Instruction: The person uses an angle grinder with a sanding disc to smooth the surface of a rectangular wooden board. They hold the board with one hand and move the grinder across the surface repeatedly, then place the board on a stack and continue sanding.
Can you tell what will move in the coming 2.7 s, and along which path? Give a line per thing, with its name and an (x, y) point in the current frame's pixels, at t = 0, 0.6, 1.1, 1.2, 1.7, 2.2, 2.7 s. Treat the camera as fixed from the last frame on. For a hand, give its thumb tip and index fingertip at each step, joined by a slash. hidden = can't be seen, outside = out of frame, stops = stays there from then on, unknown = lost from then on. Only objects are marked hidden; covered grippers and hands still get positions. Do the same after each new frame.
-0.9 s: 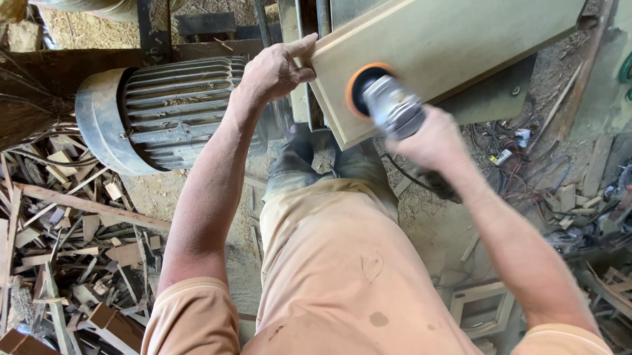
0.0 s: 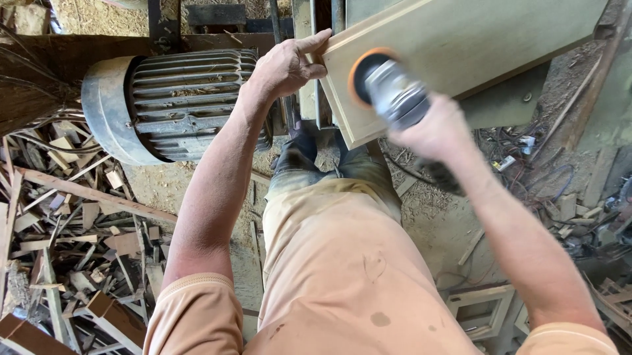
angle grinder with orange sanding disc: (399, 101) (374, 120) (371, 108) (388, 97) (553, 27) (494, 59) (379, 144)
left hand: (320, 71)/(331, 31) (312, 56)/(331, 31) (314, 28)/(333, 39) (317, 30)/(334, 43) (320, 54)/(331, 35) stops
right hand: (393, 134)/(408, 118) (372, 147)/(386, 130) (362, 138)/(382, 123) (379, 133)/(396, 116) (521, 53)/(529, 38) (471, 87)/(482, 76) (374, 171)/(390, 150)

